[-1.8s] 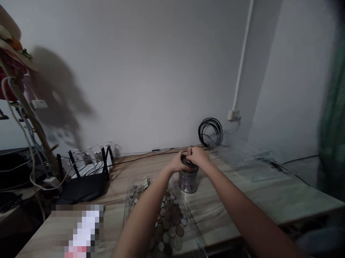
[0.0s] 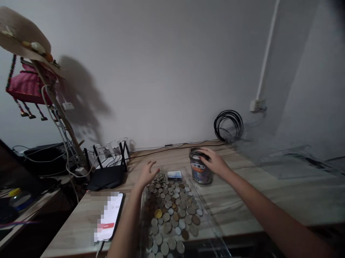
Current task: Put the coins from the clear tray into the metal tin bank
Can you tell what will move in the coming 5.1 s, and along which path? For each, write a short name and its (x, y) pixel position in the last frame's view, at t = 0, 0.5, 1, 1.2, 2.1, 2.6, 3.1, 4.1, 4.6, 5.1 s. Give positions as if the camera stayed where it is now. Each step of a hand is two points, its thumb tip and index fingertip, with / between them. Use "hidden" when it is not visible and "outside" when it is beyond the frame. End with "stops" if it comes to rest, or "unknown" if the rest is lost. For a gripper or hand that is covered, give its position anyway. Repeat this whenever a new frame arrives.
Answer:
clear tray of coins: (175, 216) (175, 219) (176, 203) stops
blue folded banknote: (174, 175) (174, 175) (174, 175) (167, 168) (161, 170) (163, 169) (165, 168) (190, 153) (202, 147) (202, 154)
right hand: (201, 157)/(196, 152) (202, 198)/(201, 192) (186, 176)/(183, 176) (173, 170)/(172, 170) (167, 169)/(162, 169) stops

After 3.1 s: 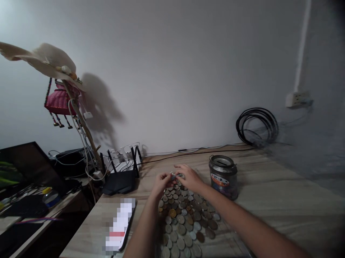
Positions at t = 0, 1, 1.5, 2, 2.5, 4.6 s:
blue folded banknote: (176, 176) (206, 159) (220, 152) (220, 160) hidden hidden
pale green folded banknote: (169, 181) (169, 181) (169, 181) (169, 181) (169, 177) (188, 185)
left hand: (173, 175)/(173, 177) (176, 176)/(175, 181) (173, 177)/(174, 180) (173, 178)/(174, 181) (172, 178)/(174, 182) (181, 181)/(182, 190)

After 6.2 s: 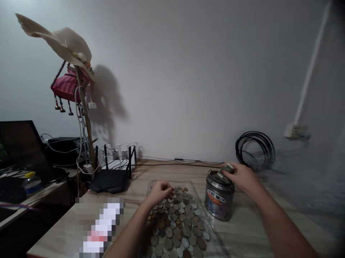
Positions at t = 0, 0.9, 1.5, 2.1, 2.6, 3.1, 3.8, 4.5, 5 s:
first handful of coins: hidden hidden hidden hidden hidden (169, 203) (170, 195) (166, 198) (167, 198)
left hand: (175, 188)/(173, 192) (171, 191)/(172, 193) (170, 190)/(171, 193) (170, 191)/(171, 193) (172, 217)/(172, 196) (174, 211)/(173, 209) (174, 194)/(174, 195) (173, 191)/(174, 197) (174, 189)/(173, 198)

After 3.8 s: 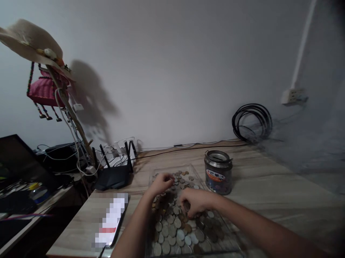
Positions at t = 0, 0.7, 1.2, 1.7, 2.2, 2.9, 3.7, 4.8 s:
left hand: (174, 180)/(175, 181) (173, 178)/(175, 183) (173, 176)/(174, 184) (173, 176)/(174, 184) (179, 183)/(174, 193) (176, 189)/(177, 185) (178, 186)/(183, 179) (171, 184)/(171, 184)
right hand: (190, 218)/(187, 212) (180, 169)/(175, 166) (215, 150)/(208, 149) (215, 147)/(208, 144) (179, 188)/(174, 188) (218, 154)/(215, 154) (180, 182)/(179, 184) (200, 160)/(198, 160)

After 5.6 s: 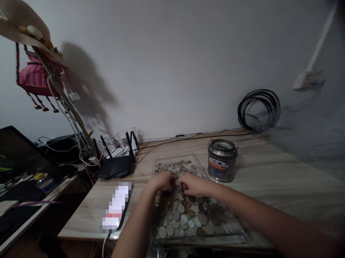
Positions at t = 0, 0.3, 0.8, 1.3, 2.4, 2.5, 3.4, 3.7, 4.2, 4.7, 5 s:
second handful of coins: hidden hidden (173, 174) (174, 177) (177, 172) (178, 172) (179, 169) (184, 166) (218, 142) hidden hidden
left hand: (171, 191)/(174, 188) (172, 190)/(175, 188) (176, 171)/(178, 173) (177, 170)/(181, 178) (182, 175)/(185, 169) (182, 175)/(185, 171) (180, 171)/(180, 160) (182, 172)/(185, 163) (167, 172)/(170, 170) (170, 182)/(171, 177) (169, 185)/(171, 180)
right hand: (188, 193)/(182, 191) (188, 200)/(179, 195) (181, 191)/(181, 190) (182, 164)/(182, 168) (183, 174)/(179, 173) (188, 167)/(184, 166) (184, 169)/(182, 168) (189, 163)/(185, 162) (221, 141)/(219, 140) (192, 177)/(189, 175) (193, 178)/(189, 176)

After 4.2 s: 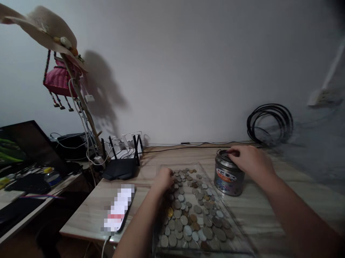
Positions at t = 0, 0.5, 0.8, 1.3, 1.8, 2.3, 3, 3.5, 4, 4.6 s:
third handful of coins: hidden hidden hidden hidden hidden (175, 177) (180, 185) (177, 186) (175, 183) (179, 185)
left hand: (171, 178)/(175, 177) (174, 189)/(176, 185) (173, 192)/(175, 187) (170, 195)/(174, 191) (170, 191)/(172, 191) (178, 179)/(180, 176) (186, 178)/(187, 188) (185, 180)/(187, 186) (184, 183)/(187, 181) (185, 179)/(182, 183)
right hand: (230, 152)/(227, 151) (197, 187)/(194, 184) (199, 188)/(194, 186) (199, 196)/(193, 192) (194, 205)/(192, 201) (200, 216)/(193, 207) (187, 189)/(183, 189) (215, 153)/(214, 152) (219, 153)/(217, 152) (185, 187)/(183, 186)

